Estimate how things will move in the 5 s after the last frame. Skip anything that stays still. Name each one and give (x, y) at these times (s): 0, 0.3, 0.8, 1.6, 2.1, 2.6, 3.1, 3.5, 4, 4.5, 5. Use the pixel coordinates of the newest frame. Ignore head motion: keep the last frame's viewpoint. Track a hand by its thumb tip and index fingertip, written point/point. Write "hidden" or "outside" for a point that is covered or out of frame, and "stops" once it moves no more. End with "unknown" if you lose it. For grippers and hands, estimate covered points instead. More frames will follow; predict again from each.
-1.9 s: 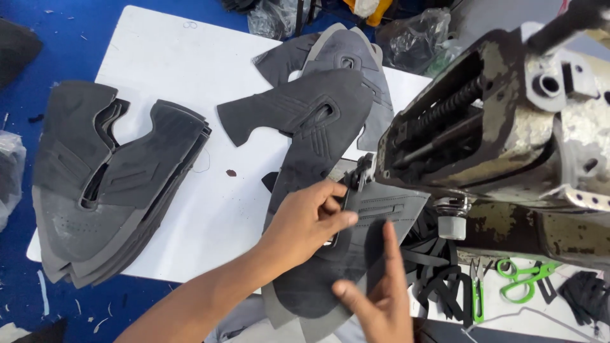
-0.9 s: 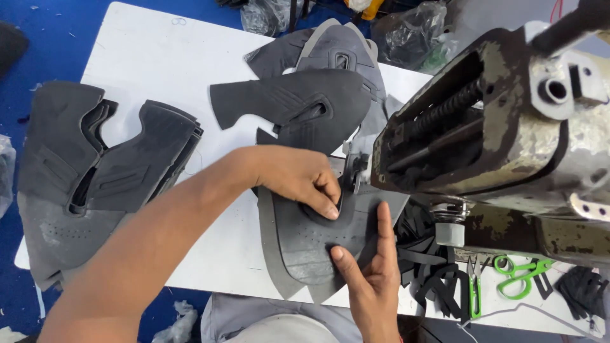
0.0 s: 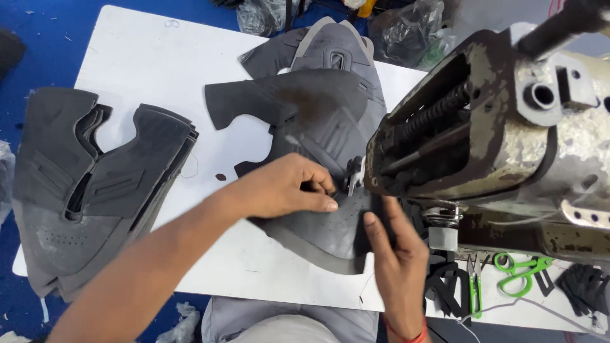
dark grey shoe upper: (324, 186) (324, 195) (319, 190) (314, 192) (331, 199) (327, 196) (332, 179) (330, 151) (334, 142) (320, 148) (320, 160)
left hand: (334, 209)/(329, 199) (341, 215)/(336, 201) (351, 203)/(335, 196) (340, 193)/(326, 194) (341, 204)/(339, 186) (335, 238)/(341, 209) (340, 215)/(346, 182) (342, 190)/(353, 170) (347, 177)/(357, 162) (331, 171)/(321, 146) (263, 249)/(265, 233)
right hand: (370, 217)/(385, 190) (386, 199)/(388, 192) (360, 235)/(378, 205) (366, 213)/(382, 187) (346, 283)/(372, 241) (365, 286)/(383, 246) (385, 257)/(395, 224) (388, 219)/(395, 194) (391, 212)/(397, 198) (452, 210)/(451, 206) (443, 212)/(439, 206)

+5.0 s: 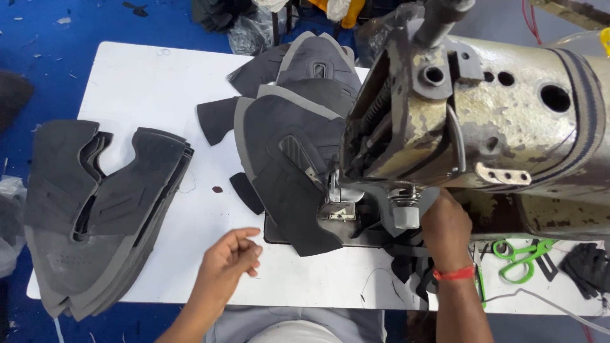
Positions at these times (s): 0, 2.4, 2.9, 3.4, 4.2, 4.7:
dark grey shoe upper: (91, 208) (18, 172) (227, 262) (349, 272) (351, 251) (339, 245)
black U-shaped trim strip: hidden (330, 287) hidden hidden (476, 283) (368, 258)
left hand: (259, 250)/(261, 236) (72, 203)/(6, 186) (190, 331)/(197, 287) (302, 252)/(309, 226) (319, 278)/(330, 253) (313, 257)/(322, 245)
right hand: (432, 203)/(428, 198) (314, 317)/(313, 305) unknown

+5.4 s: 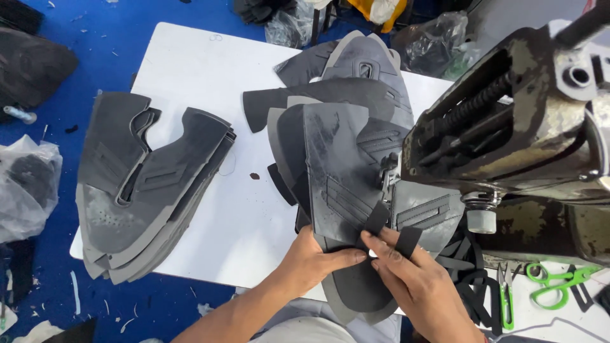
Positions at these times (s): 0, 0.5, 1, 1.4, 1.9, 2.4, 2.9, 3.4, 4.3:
dark grey shoe upper: (294, 148) (294, 148) (294, 148) (294, 148) (294, 148) (294, 148) (294, 148) (302, 139) (370, 36)
dark grey shoe upper: (372, 238) (376, 236) (380, 237) (379, 231) (372, 227) (369, 214) (368, 212) (387, 214) (379, 205)
black U-shaped trim strip: (391, 233) (382, 232) (384, 231) (385, 224) (378, 208) (379, 197) (379, 194) (389, 210) (383, 201)
left hand: (361, 257)/(364, 236) (362, 252)/(362, 233) (363, 250)/(365, 232) (365, 243)/(367, 230) (363, 247)/(364, 235) (370, 239)/(372, 228) (373, 233)/(375, 224) (372, 223)/(374, 208) (370, 216)/(372, 204)
right hand: (380, 265)/(372, 236) (412, 268)/(425, 257) (399, 263)/(415, 254) (426, 258)/(445, 253) (377, 222)/(381, 217) (380, 219)/(378, 203) (383, 209)/(385, 205) (442, 167)/(440, 161) (431, 180)/(446, 159)

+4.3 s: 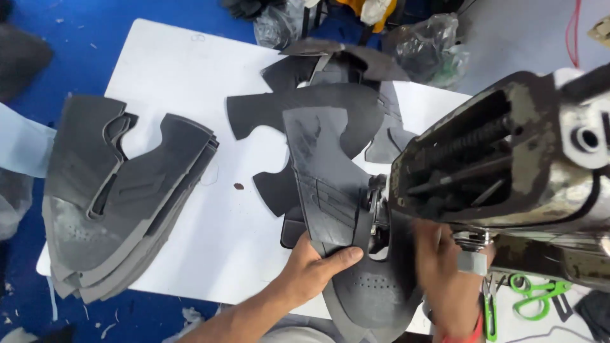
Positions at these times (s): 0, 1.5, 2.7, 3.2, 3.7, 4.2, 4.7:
dark grey shoe upper: (367, 238) (367, 198) (378, 204) (371, 210) (378, 208) (376, 221) (369, 221)
black U-shaped trim strip: (372, 233) (382, 189) hidden hidden hidden hidden (372, 226)
left hand: (357, 251)/(360, 235) (362, 220)/(329, 180) (362, 160)/(373, 162) (370, 239)/(371, 230) (369, 221)/(365, 207) (373, 195)/(350, 177) (371, 235)/(367, 205)
right hand: (422, 217)/(439, 197) (387, 235)/(394, 219) (386, 235)/(405, 221) (392, 241)/(389, 221) (393, 235)/(392, 214) (386, 241)/(392, 220) (379, 244)/(385, 220)

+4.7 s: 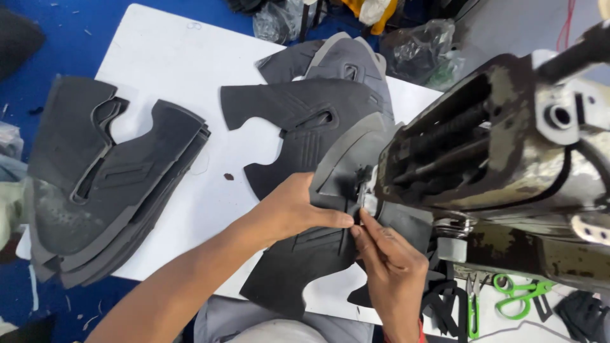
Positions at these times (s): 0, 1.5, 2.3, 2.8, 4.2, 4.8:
dark grey shoe upper: (348, 210) (364, 179) (343, 163) (329, 250) (342, 222) (341, 206)
black U-shaped trim strip: (351, 214) (368, 165) (344, 149) (337, 245) (357, 200) (356, 179)
left hand: (348, 221)/(347, 194) (351, 179)/(349, 153) (334, 163)/(309, 115) (353, 226)/(348, 212) (344, 237)/(321, 233) (344, 214)/(340, 211)
right hand: (358, 232)/(364, 210) (366, 224)/(370, 207) (346, 252)/(361, 224) (425, 271)/(441, 253) (346, 265)/(380, 222) (358, 231)/(384, 201)

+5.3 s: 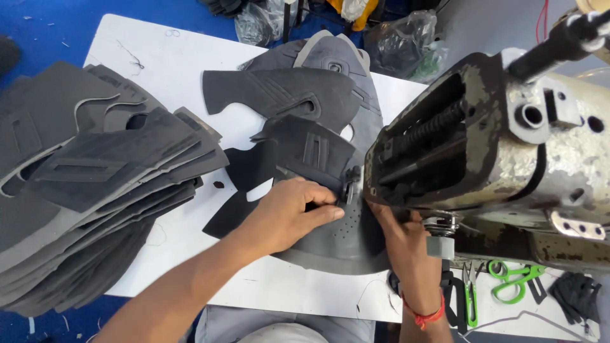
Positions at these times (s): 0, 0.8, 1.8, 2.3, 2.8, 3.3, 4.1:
dark grey shoe upper: (324, 200) (321, 196) (325, 204) (327, 193) (328, 162) (332, 148) (341, 186)
black U-shaped trim strip: (319, 181) hidden (329, 194) (335, 192) (335, 162) (339, 148) (339, 173)
left hand: (342, 215)/(326, 213) (340, 211)/(319, 210) (342, 221)/(337, 202) (335, 231)/(345, 198) (343, 193)/(351, 180) (344, 178)/(356, 161) outside
right hand: (383, 211)/(384, 202) (370, 233)/(381, 220) (351, 273)/(373, 234) (364, 245)/(379, 210) (376, 206)/(379, 195) (389, 195)/(389, 178) (268, 303)/(267, 286)

